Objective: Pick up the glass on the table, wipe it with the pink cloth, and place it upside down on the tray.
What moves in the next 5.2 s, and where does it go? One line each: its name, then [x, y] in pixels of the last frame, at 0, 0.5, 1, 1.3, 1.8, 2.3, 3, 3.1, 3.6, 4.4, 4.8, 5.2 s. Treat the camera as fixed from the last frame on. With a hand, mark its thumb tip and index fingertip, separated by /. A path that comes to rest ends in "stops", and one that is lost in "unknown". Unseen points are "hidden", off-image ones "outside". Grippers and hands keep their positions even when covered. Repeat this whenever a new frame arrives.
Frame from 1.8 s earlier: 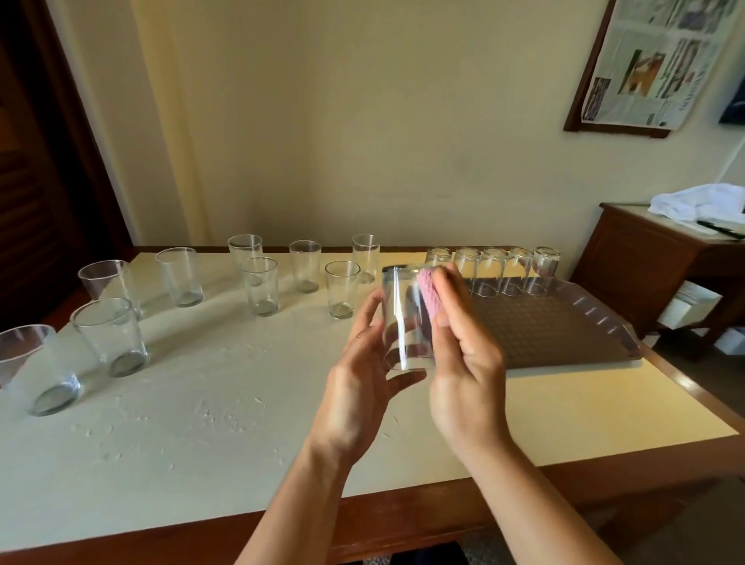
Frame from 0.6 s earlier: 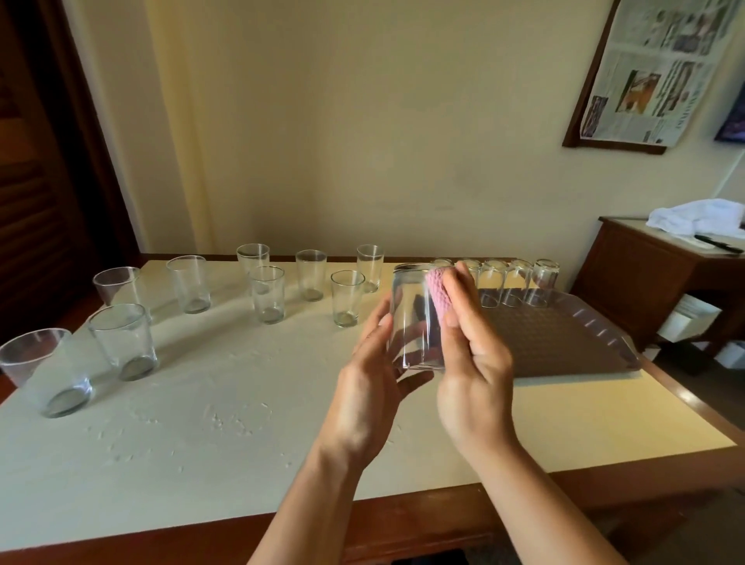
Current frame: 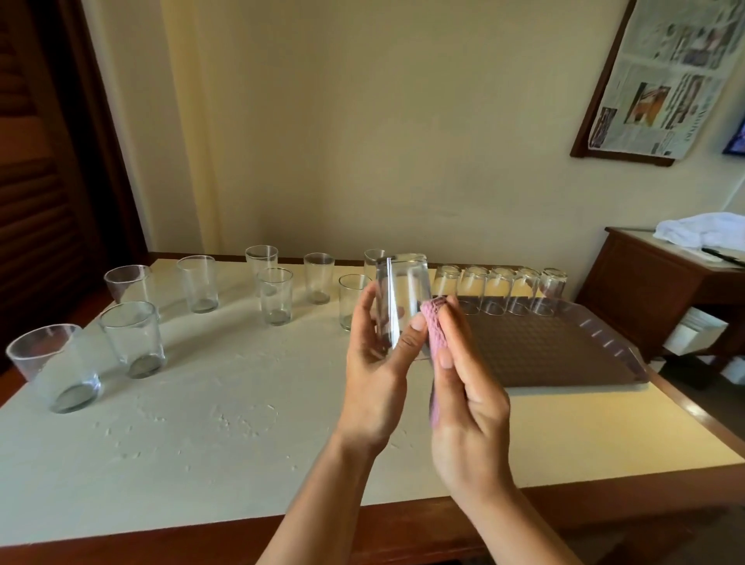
clear drinking glass: [403, 305] [420, 313] [427, 312] [418, 314] [430, 305] [416, 322] [407, 366] [407, 367] [417, 364] [424, 360] [419, 362] [430, 370]
pink cloth: [434, 327] [442, 320] [453, 293] [433, 317] [458, 291] [448, 314] [416, 331] [411, 333] [432, 334] [430, 322] [429, 330] [441, 326]
left hand: [425, 319]/[389, 282] [403, 314]/[403, 281] [416, 317]/[400, 281] [397, 318]/[401, 291] [413, 316]/[421, 298] [410, 315]/[427, 298] [432, 390]/[404, 334] [432, 385]/[405, 329] [440, 380]/[412, 328] [450, 367]/[422, 316] [443, 371]/[419, 323] [452, 379]/[429, 333]
right hand: [435, 352]/[435, 305] [441, 348]/[446, 304] [456, 317]/[466, 276] [440, 345]/[437, 305] [464, 308]/[471, 265] [455, 334]/[459, 292] [440, 340]/[414, 309] [434, 341]/[407, 310] [458, 340]/[429, 316] [459, 331]/[427, 309] [459, 338]/[427, 314] [470, 327]/[440, 307]

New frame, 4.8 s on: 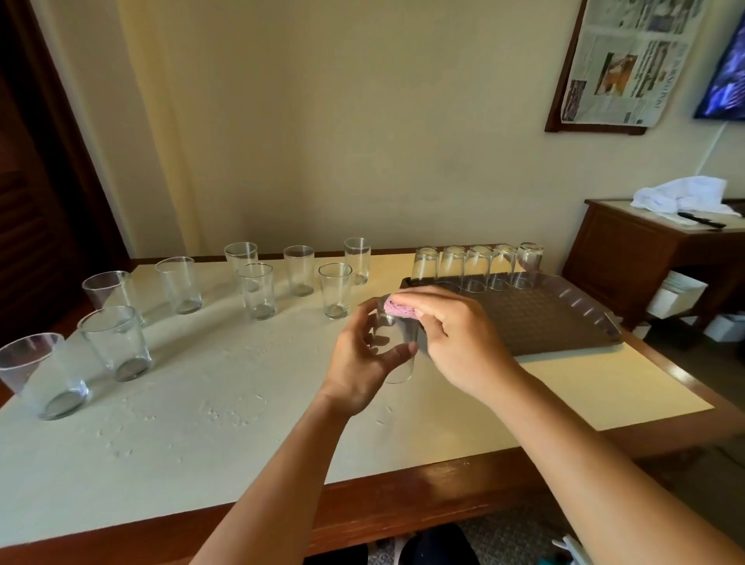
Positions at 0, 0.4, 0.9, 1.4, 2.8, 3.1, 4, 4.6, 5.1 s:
clear drinking glass: [396, 340] [407, 346] [409, 302] [449, 284] [449, 294] stops
clear drinking glass: [335, 290] [335, 290] [335, 290] [335, 290] [335, 290] [335, 290] [333, 287] [355, 285] [379, 302]
pink cloth: [399, 308] [412, 303] [470, 329] [484, 338] [479, 342] [479, 342] [418, 327] [420, 329] [405, 291]
left hand: [418, 346]/[393, 303] [426, 352]/[403, 311] [425, 306]/[394, 282] [459, 285]/[437, 265] [452, 309]/[430, 283] [408, 322]/[390, 303] [353, 299]/[320, 286] [373, 278]/[350, 278] [364, 296]/[377, 300]
right hand: [428, 312]/[397, 292] [439, 301]/[410, 285] [491, 332]/[465, 320] [501, 355]/[482, 336] [492, 356]/[481, 338] [495, 359]/[480, 340] [432, 354]/[425, 317] [442, 357]/[422, 321] [415, 314]/[414, 276]

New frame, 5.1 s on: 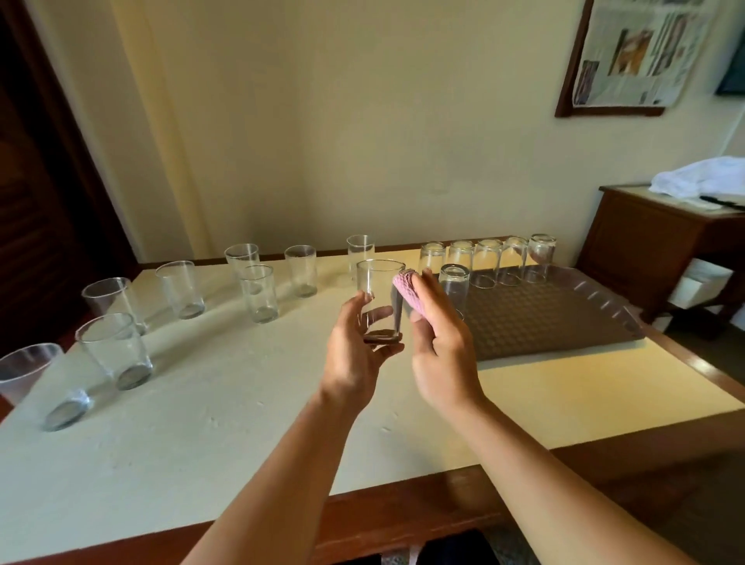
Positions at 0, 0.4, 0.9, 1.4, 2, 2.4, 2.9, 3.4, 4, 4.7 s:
clear drinking glass: [381, 302] [387, 302] [369, 302] [349, 310] [370, 309] [370, 337] [360, 314] [379, 320] [358, 321] [359, 326]
pink cloth: [407, 290] [402, 280] [417, 286] [394, 300] [399, 294] [394, 303] [390, 331] [403, 321] [387, 311] [384, 290]
left hand: [364, 296]/[379, 300] [385, 302]/[406, 294] [380, 320]/[361, 292] [334, 282]/[353, 286] [372, 305]/[382, 280] [363, 341]/[357, 288] [375, 332]/[354, 288] [371, 331]/[370, 291] [384, 335]/[352, 290] [379, 329]/[371, 291]
right hand: [419, 314]/[417, 274] [411, 306]/[415, 262] [421, 303]/[420, 266] [403, 325]/[408, 283] [407, 309]/[411, 267] [406, 325]/[414, 275] [396, 372]/[403, 318] [409, 351]/[412, 302] [395, 336]/[395, 289] [398, 318]/[395, 268]

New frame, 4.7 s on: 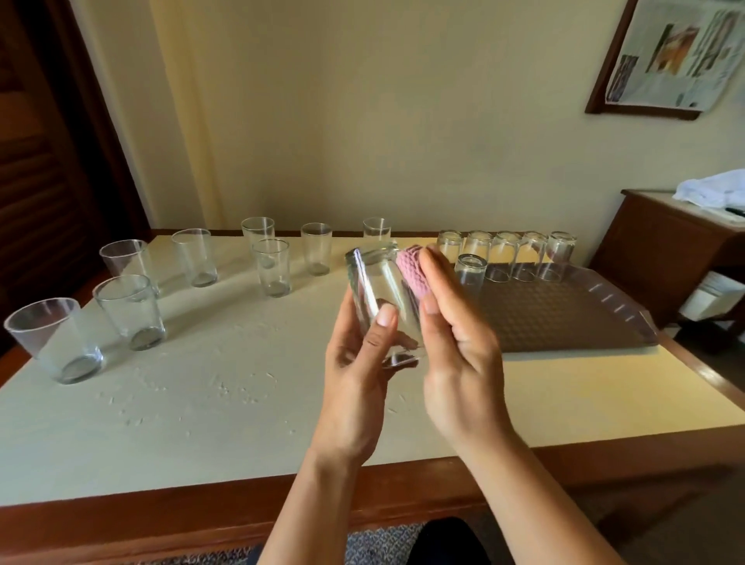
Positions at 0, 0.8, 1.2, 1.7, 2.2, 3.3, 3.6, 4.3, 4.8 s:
clear drinking glass: [384, 305] [383, 308] [389, 312] [388, 306] [415, 310] [408, 302] [401, 295] [417, 298] [404, 292]
pink cloth: [411, 271] [409, 285] [415, 290] [414, 315] [442, 297] [427, 310] [426, 304] [443, 276] [423, 303]
left hand: [404, 310]/[397, 272] [399, 306]/[407, 284] [407, 316]/[368, 265] [391, 306]/[389, 276] [397, 305]/[410, 271] [386, 297]/[400, 267] [407, 305]/[386, 263] [425, 310]/[395, 261] [395, 290]/[397, 258]
right hand: [423, 300]/[425, 250] [418, 318]/[418, 270] [421, 323]/[423, 274] [415, 351]/[420, 300] [441, 325]/[449, 279] [428, 352]/[435, 302] [434, 341]/[439, 292] [450, 307]/[452, 260] [431, 345]/[434, 296]

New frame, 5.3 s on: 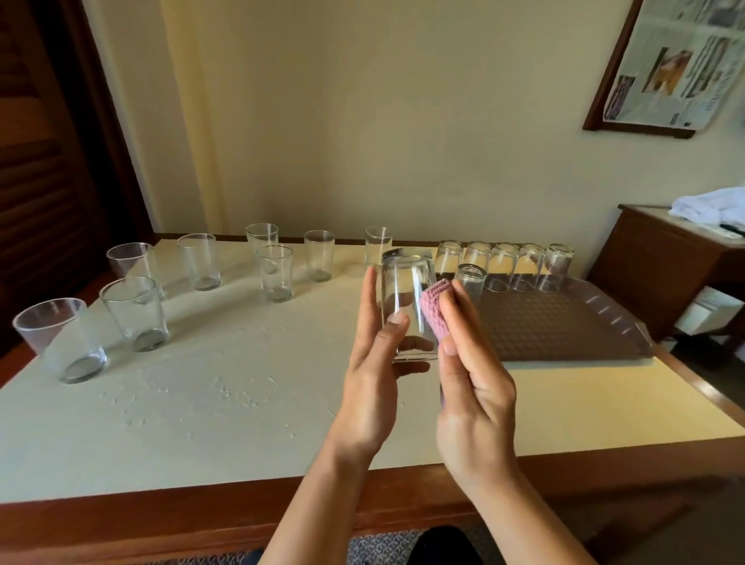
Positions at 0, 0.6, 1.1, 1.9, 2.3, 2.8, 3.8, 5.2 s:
clear drinking glass: [409, 304] [413, 306] [398, 291] [397, 295] [394, 286] [403, 292] [416, 298] [425, 305]
pink cloth: [434, 308] [434, 279] [416, 301] [416, 300] [414, 294] [419, 313] [434, 274] [436, 313]
left hand: [407, 319]/[380, 266] [416, 315]/[399, 270] [384, 289]/[402, 269] [407, 294]/[406, 274] [387, 286]/[412, 273] [384, 299]/[385, 261] [416, 306]/[399, 261] [412, 305]/[426, 277]
right hand: [441, 342]/[441, 297] [442, 312]/[447, 264] [422, 342]/[421, 292] [425, 340]/[419, 293] [425, 333]/[421, 286] [421, 354]/[418, 308] [442, 304]/[440, 263] [441, 350]/[441, 305]

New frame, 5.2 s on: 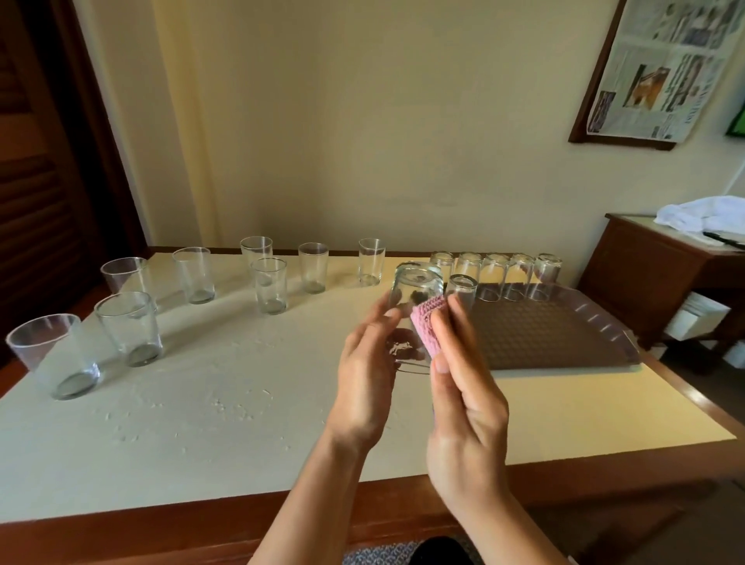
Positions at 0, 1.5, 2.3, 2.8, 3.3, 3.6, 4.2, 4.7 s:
clear drinking glass: [416, 317] [396, 291] [394, 286] [399, 289] [413, 320] [412, 332] [414, 345] [406, 353]
pink cloth: [426, 324] [416, 311] [418, 305] [423, 307] [432, 298] [411, 295] [414, 309] [412, 325]
left hand: [403, 317]/[417, 289] [404, 300]/[371, 268] [403, 297]/[384, 261] [406, 300]/[393, 272] [427, 340]/[407, 293] [435, 356]/[407, 297] [439, 373]/[410, 308] [429, 374]/[404, 308]
right hand: [432, 360]/[431, 316] [422, 347]/[420, 302] [426, 338]/[427, 293] [425, 343]/[429, 300] [443, 323]/[441, 286] [436, 298]/[410, 277] [443, 320]/[413, 289] [443, 344]/[408, 313]

